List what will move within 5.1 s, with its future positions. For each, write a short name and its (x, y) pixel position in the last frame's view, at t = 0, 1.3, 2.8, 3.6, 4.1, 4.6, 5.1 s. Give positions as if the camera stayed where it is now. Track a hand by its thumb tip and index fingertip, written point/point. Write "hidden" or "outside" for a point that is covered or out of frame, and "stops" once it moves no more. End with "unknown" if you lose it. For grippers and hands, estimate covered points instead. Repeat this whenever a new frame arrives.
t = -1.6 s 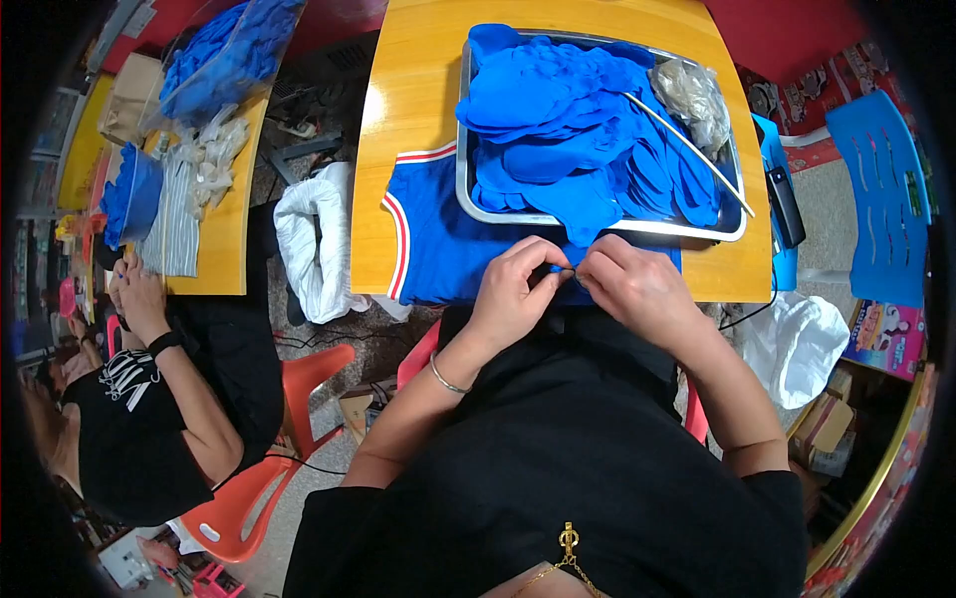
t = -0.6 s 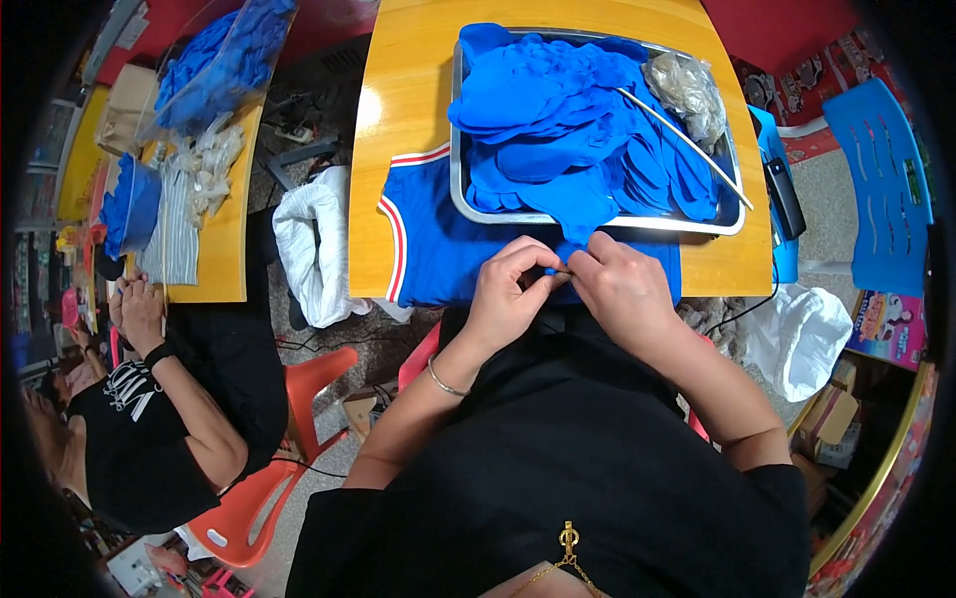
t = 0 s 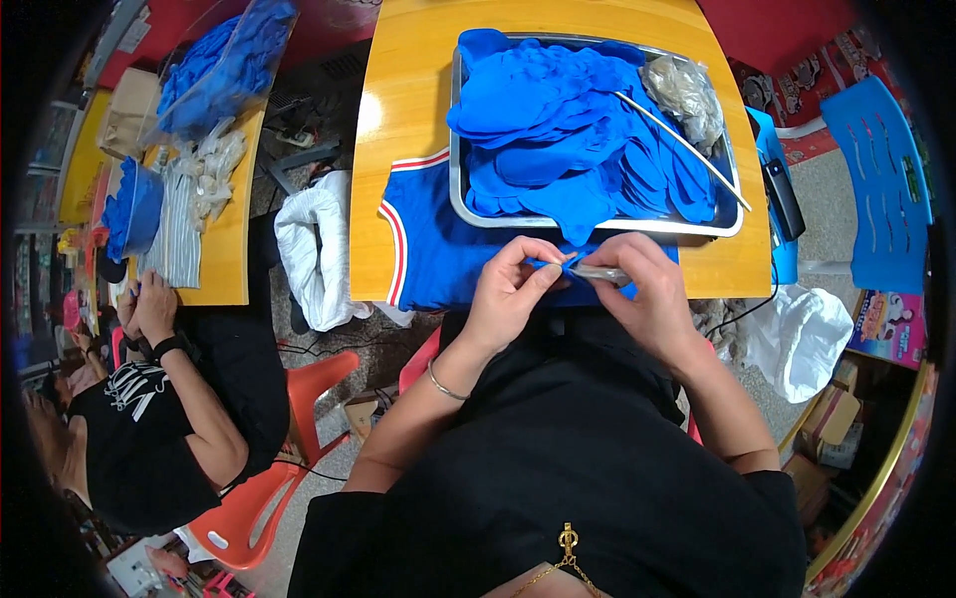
blue fabric piece: (562, 268) (563, 285) hidden (572, 285) (568, 291) (563, 297) (593, 287)
translucent beige plastic insert: (599, 274) (584, 276) (585, 292) hidden hidden (567, 285) hidden
left hand: (564, 262)/(563, 257) (557, 282)/(555, 271) (567, 305)/(573, 303) (563, 302)/(566, 294) (561, 314)/(564, 288) (560, 308)/(558, 285) (580, 287)/(572, 276)
right hand: (602, 283)/(601, 260) (591, 281)/(590, 274) (616, 291)/(610, 284) (610, 293)/(603, 289) (600, 295)/(599, 286) (594, 308)/(596, 293) (600, 311)/(608, 282)

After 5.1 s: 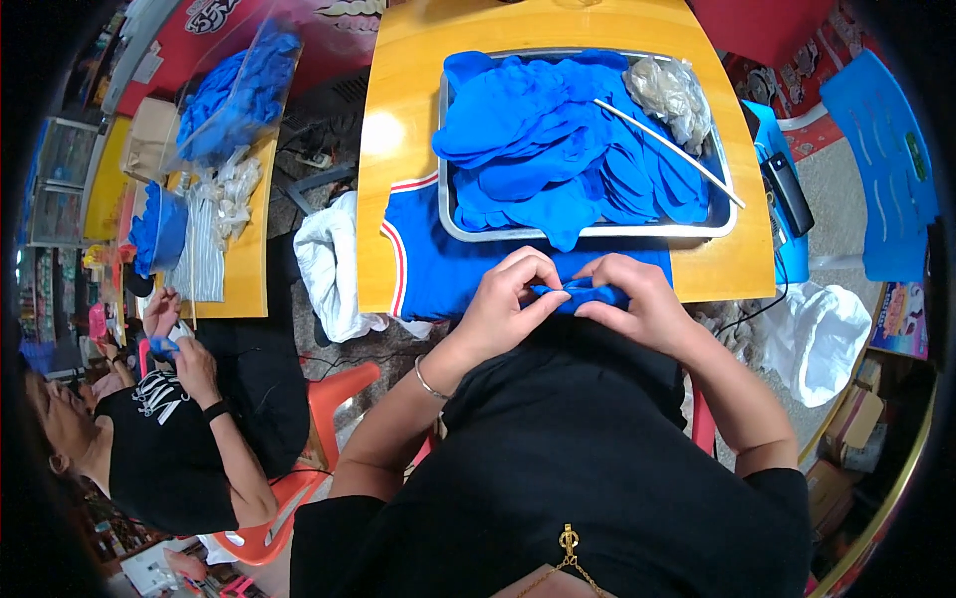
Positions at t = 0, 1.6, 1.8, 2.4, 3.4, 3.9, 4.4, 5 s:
blue fabric piece: (580, 296) (586, 196) (595, 172) (756, 181) (538, 189) (573, 213) (553, 201) (732, 259)
left hand: (566, 297)/(559, 286) (553, 169)/(554, 166) (549, 173)/(573, 162) (498, 164)/(584, 141) (448, 173)/(559, 144) (467, 170)/(565, 141) (476, 170)/(566, 133) (493, 178)/(556, 148)
right hand: (588, 320)/(594, 291) (568, 205)/(568, 146) (581, 180)/(575, 140) (659, 143)/(664, 125) (555, 224)/(552, 148) (634, 158)/(639, 151) (617, 167)/(612, 153) (644, 206)/(623, 168)

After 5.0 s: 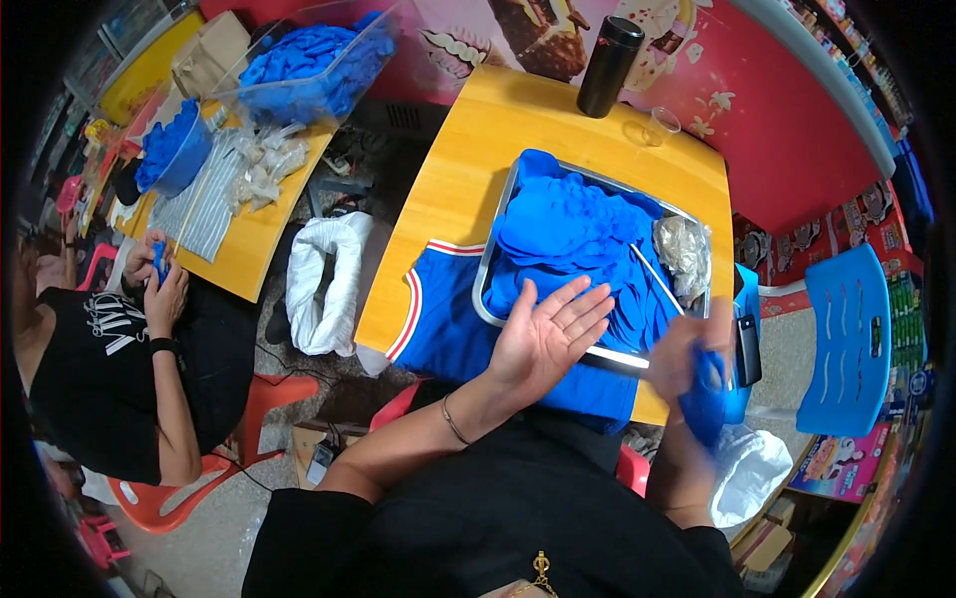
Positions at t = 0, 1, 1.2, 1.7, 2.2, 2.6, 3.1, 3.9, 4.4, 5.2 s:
blue fabric piece: (705, 398) (532, 320) (529, 316) (538, 318) (543, 314) (537, 306) (525, 317) (523, 319) (525, 320) (515, 307)
thin wooden stick: (666, 293) (676, 308) (685, 322) (612, 345) (591, 350) (569, 358) (577, 346) (568, 357) (574, 347) (547, 359)
left hand: (535, 278)/(591, 273) (511, 276)/(544, 276) (513, 272)/(550, 263) (519, 274)/(562, 263) (517, 277)/(549, 255) (509, 272)/(535, 246) (508, 280)/(526, 262) (491, 291)/(522, 262) (507, 291)/(531, 268) (509, 283)/(520, 262)
right hand: (660, 351)/(655, 321) (688, 312)/(687, 299) (698, 340)/(697, 322) (636, 361)/(634, 342) (607, 366)/(604, 348) (578, 368)/(566, 358) (595, 354)/(594, 345) (572, 371)/(575, 355) (585, 362)/(590, 349) (554, 371)/(553, 360)

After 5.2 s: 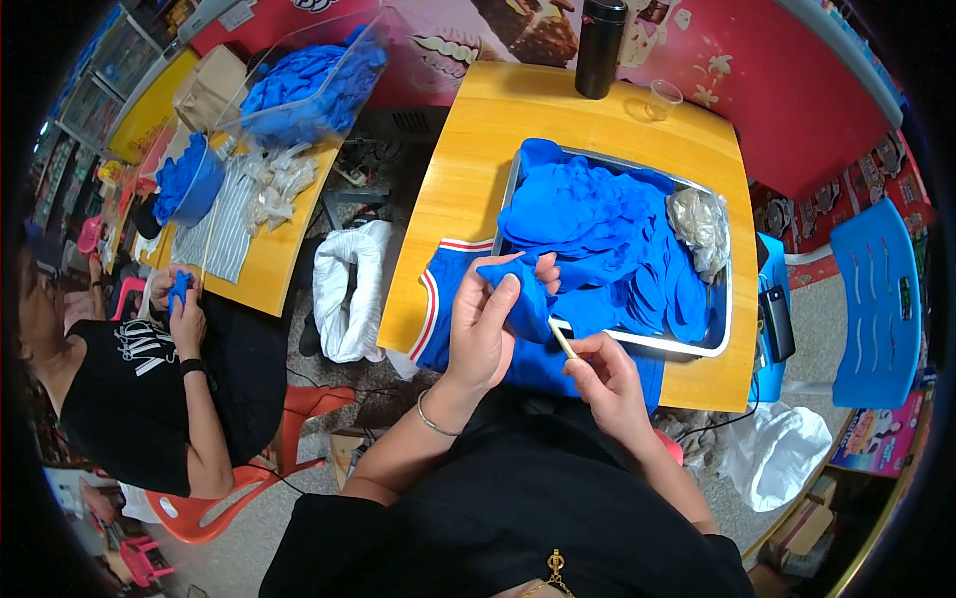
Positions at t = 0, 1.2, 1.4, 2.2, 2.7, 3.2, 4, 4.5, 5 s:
thin wooden stick: (566, 348) (564, 344) (563, 343) (560, 341) (553, 339) (537, 355) (553, 336) (558, 336) (546, 332)
left hand: (514, 274)/(525, 252) (531, 282)/(513, 268) (536, 280)/(513, 264) (497, 262)/(537, 249) (503, 268)/(524, 241) (490, 261)/(513, 240) (496, 267)/(496, 249) (502, 261)/(509, 235) (497, 260)/(495, 244)
right hand: (573, 360)/(572, 349) (575, 350)/(573, 339) (573, 348)/(572, 337) (566, 353)/(565, 338) (562, 350)/(563, 340) (552, 361)/(544, 354) (561, 346)/(560, 337) (558, 346)/(563, 332) (550, 341)/(557, 329)

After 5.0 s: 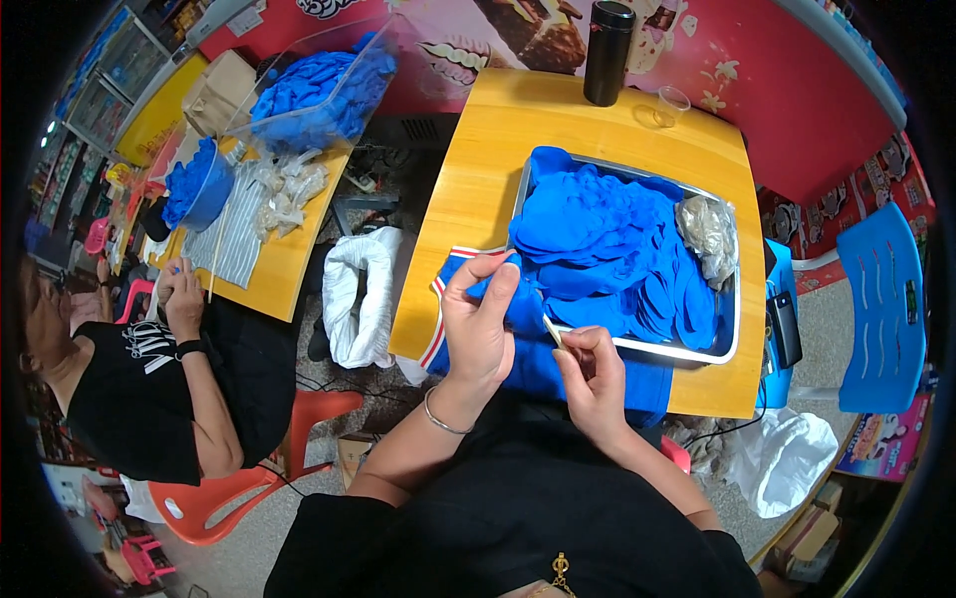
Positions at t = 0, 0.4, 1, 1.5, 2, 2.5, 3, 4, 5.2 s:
blue fabric piece: (523, 302) (522, 298) (530, 296) (544, 320) (547, 335) (551, 336) (549, 337) (563, 338) (560, 335)
thin wooden stick: (557, 339) (550, 351) (563, 344) (602, 334) (607, 349) (603, 353) (619, 344) (646, 333) (612, 347)
left hand: (509, 268)/(507, 252) (510, 262)/(506, 262) (519, 273)/(516, 258) (522, 278)/(538, 274) (519, 297)/(544, 281) (520, 298)/(558, 281) (542, 310)/(554, 281) (557, 313)/(567, 286) (548, 309)/(559, 282)
right hand: (561, 348)/(568, 336) (553, 362)/(559, 349) (567, 357)/(571, 346) (616, 347)/(618, 333) (622, 359)/(621, 349) (617, 366)/(612, 355) (636, 349)/(626, 338) (648, 335)/(638, 327) (616, 352)/(610, 339)

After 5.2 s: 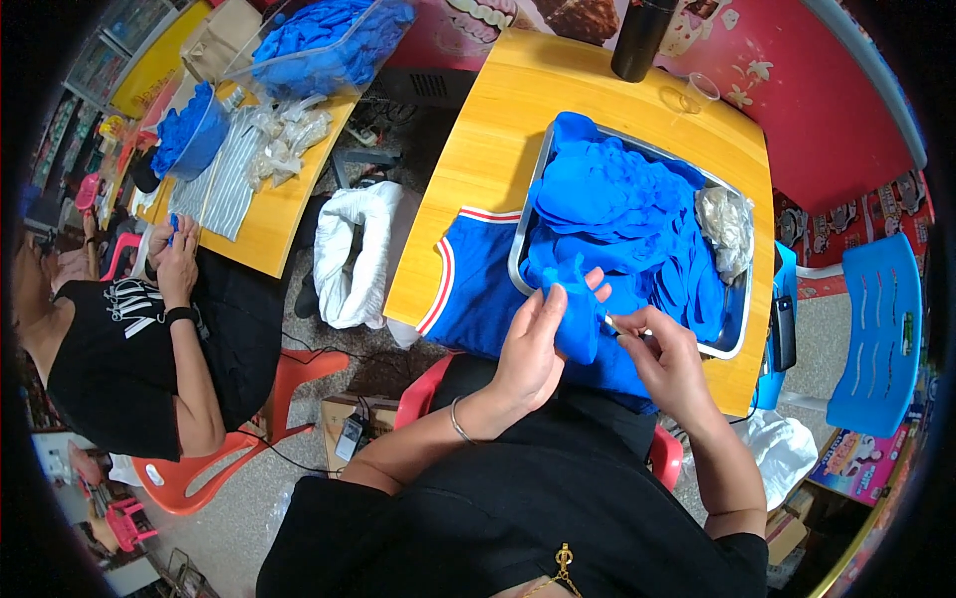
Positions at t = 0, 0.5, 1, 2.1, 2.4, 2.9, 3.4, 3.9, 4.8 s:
blue fabric piece: (575, 312) (604, 314) (609, 312) (601, 296) (615, 292) (705, 374) (655, 372) (652, 316) (646, 313)
thin wooden stick: (626, 330) (673, 315) (690, 319) (700, 264) (714, 275) stops
left hand: (566, 284)/(577, 256) (594, 278)/(614, 260) (607, 296)/(622, 267) (583, 268)/(609, 258) (596, 274)/(613, 260) (588, 279)/(637, 279) (573, 268)/(649, 284) (630, 319)/(628, 303) (621, 301)/(644, 283)
right hand: (630, 336)/(625, 322) (676, 312)/(662, 297) (696, 323)/(681, 308) (699, 267)/(696, 242) (609, 280)/(621, 263) (681, 349)/(685, 323) (668, 332)/(673, 312) (653, 304)/(664, 286) (645, 316)/(664, 274)

